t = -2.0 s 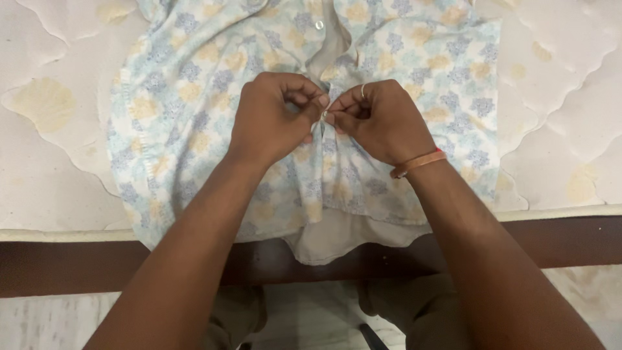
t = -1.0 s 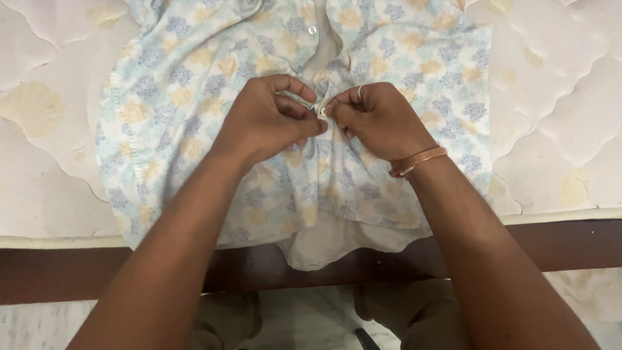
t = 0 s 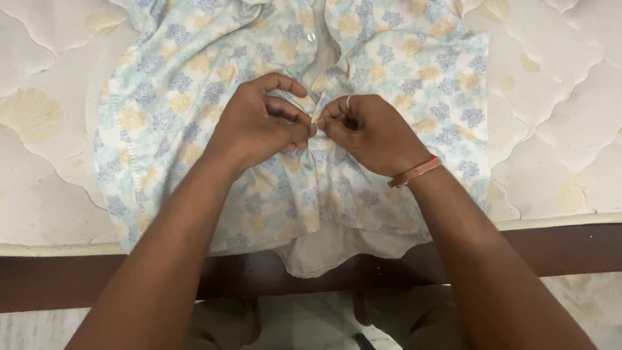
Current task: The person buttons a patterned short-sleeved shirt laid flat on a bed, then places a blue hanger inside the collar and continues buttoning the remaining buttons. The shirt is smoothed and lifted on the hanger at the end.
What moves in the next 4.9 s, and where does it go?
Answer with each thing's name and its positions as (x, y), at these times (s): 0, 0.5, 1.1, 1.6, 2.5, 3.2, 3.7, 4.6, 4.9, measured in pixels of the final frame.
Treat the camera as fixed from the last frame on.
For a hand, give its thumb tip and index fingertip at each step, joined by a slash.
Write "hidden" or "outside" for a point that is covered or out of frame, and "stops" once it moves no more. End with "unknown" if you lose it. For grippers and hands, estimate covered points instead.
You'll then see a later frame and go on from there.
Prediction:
pastel patterned short-sleeved shirt: (301, 112) (300, 112) (299, 111) (297, 110) (300, 110) (303, 116) (302, 119) (312, 96) (313, 90)
left hand: (309, 131)/(304, 98) (305, 116)/(302, 103) (311, 117)/(298, 94) (311, 116)/(295, 97) (310, 116)/(316, 87) (271, 97)/(286, 91) (26, 140)/(27, 131) (255, 98)/(228, 66) (207, 75)/(168, 50)
right hand: (325, 124)/(324, 130) (316, 140)/(319, 124) (315, 137)/(316, 128) (311, 138)/(314, 130) (314, 121)/(329, 115) (342, 111)/(355, 113) (500, 106)/(529, 89) (482, 89)/(477, 77) (551, 89)/(585, 59)

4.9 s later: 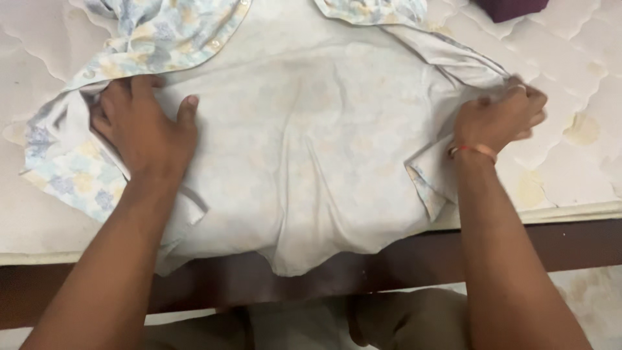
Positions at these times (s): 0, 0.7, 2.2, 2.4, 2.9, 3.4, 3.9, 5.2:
pastel patterned short-sleeved shirt: (287, 112) (293, 120) (278, 118) (281, 118) (263, 93) (272, 93) (252, 72) (242, 46)
left hand: (194, 102)/(161, 83) (264, 149)/(254, 144) (247, 114)/(235, 86) (232, 100)/(189, 56) (212, 65)/(184, 53) (215, 55)/outside (207, 57)/(178, 18) (215, 72)/(195, 25)
right hand: (493, 105)/(514, 79) (364, 128)/(365, 127) (345, 104)/(341, 93) (372, 78)/(401, 44) (319, 84)/(318, 62) outside outside outside

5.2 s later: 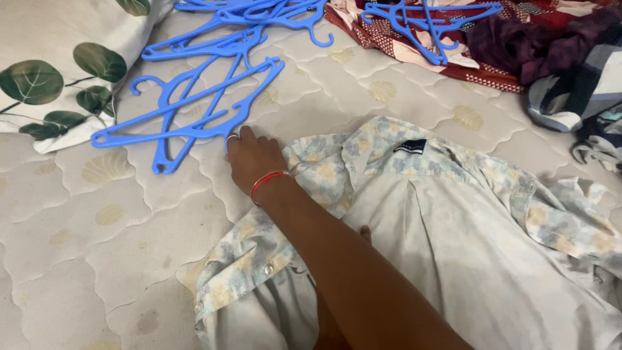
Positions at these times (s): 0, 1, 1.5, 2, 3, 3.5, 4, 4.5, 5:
pastel patterned short-sleeved shirt: (418, 267) (440, 286) (440, 286) (440, 290) (443, 280) (446, 279) (440, 279) (435, 273) (420, 272)
blue plastic hanger: (199, 113) (433, 240) (443, 230) (457, 230) (453, 216) (461, 224) (439, 197) (422, 172) (425, 171)
left hand: (379, 276)/(371, 238) (385, 268)/(350, 221) (380, 258)/(341, 213) (365, 244)/(330, 202) (318, 232)/(310, 211) (328, 227)/(307, 199) (324, 223)/(304, 207) (332, 232)/(319, 204) (375, 257)/(377, 223)
right hand: (230, 157)/(237, 151) (459, 200)/(451, 185) (439, 286)/(433, 264) (488, 277)/(468, 252) (484, 260)/(470, 242) (485, 271)/(471, 253) (457, 240)/(441, 223) (452, 197)/(440, 179) (531, 192)/(535, 185)

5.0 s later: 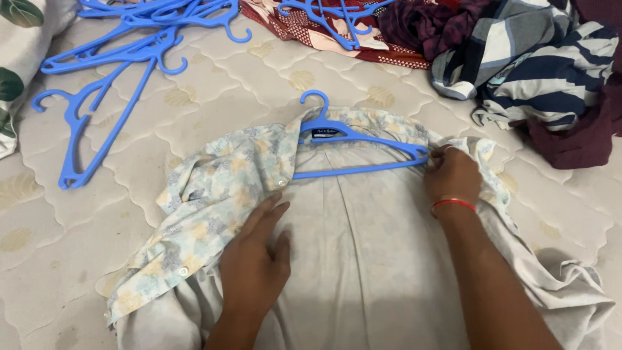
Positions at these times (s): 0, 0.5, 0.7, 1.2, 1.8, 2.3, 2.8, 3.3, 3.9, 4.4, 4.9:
pastel patterned short-sleeved shirt: (335, 248) (336, 251) (332, 255) (341, 254) (333, 247) (331, 246) (340, 265) (343, 275) (334, 303) (339, 305) (339, 308)
blue plastic hanger: (326, 151) (323, 154) (321, 161) (325, 161) (325, 134) (352, 215) stops
left hand: (284, 239)/(283, 206) (288, 238)/(271, 197) (287, 242)/(258, 193) (289, 238)/(263, 192) (307, 255)/(293, 230) (311, 254)/(303, 250) (314, 268)/(311, 268) (307, 273)/(307, 273) outside (294, 280)/(284, 245) (312, 265)/(307, 261)
right hand: (432, 163)/(436, 156) (433, 150)/(430, 152) (427, 166)/(429, 166) (439, 138)/(433, 142) (310, 191)/(321, 165) (386, 275)/(400, 266) (388, 279)/(398, 281) (421, 280)/(417, 278) outside (337, 297)/(333, 284) (320, 291)/(313, 285)

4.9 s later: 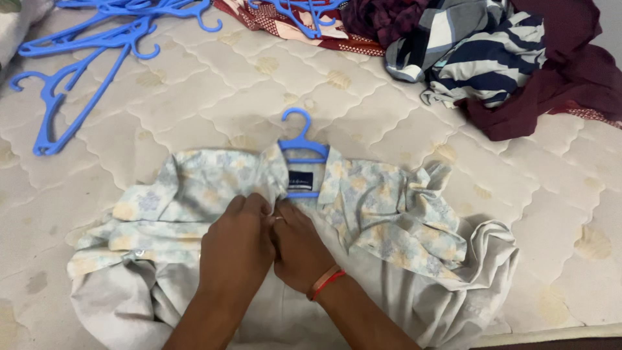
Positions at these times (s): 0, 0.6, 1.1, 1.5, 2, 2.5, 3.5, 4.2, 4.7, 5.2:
left hand: (267, 221)/(262, 217) (270, 217)/(263, 207) (295, 221)/(294, 202) (296, 209)/(294, 208) (294, 207)/(301, 197) (296, 209)/(300, 198) (300, 206)/(303, 200) (294, 203)/(294, 199) (294, 204)/(289, 192) (276, 224)/(283, 199)
right hand: (277, 245)/(270, 239) (322, 222)/(324, 180) (321, 208)/(317, 192) (319, 212)/(316, 196) (315, 213)/(313, 202) (315, 201)/(314, 199) (307, 211)/(305, 203) (302, 215)/(303, 205) (310, 209)/(306, 205) (316, 225)/(314, 185)

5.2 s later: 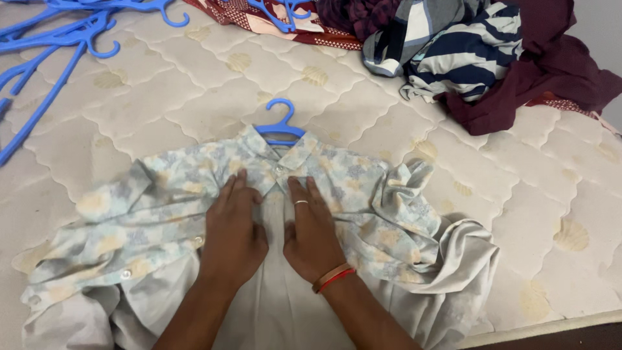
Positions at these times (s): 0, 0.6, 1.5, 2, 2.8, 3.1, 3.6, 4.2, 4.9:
left hand: (251, 226)/(257, 199) (239, 223)/(232, 208) (268, 237)/(270, 233) (272, 230)/(266, 230) (276, 231)/(272, 233) (277, 223)/(269, 233) (276, 223)/(262, 237) stops
right hand: (294, 224)/(290, 182) (312, 224)/(306, 215) (297, 229)/(290, 224) (292, 234)/(288, 230) (286, 229)/(286, 230) (286, 232)/(284, 228) (286, 234)/(282, 231) (282, 225)/(282, 228) (285, 228)/(285, 233)

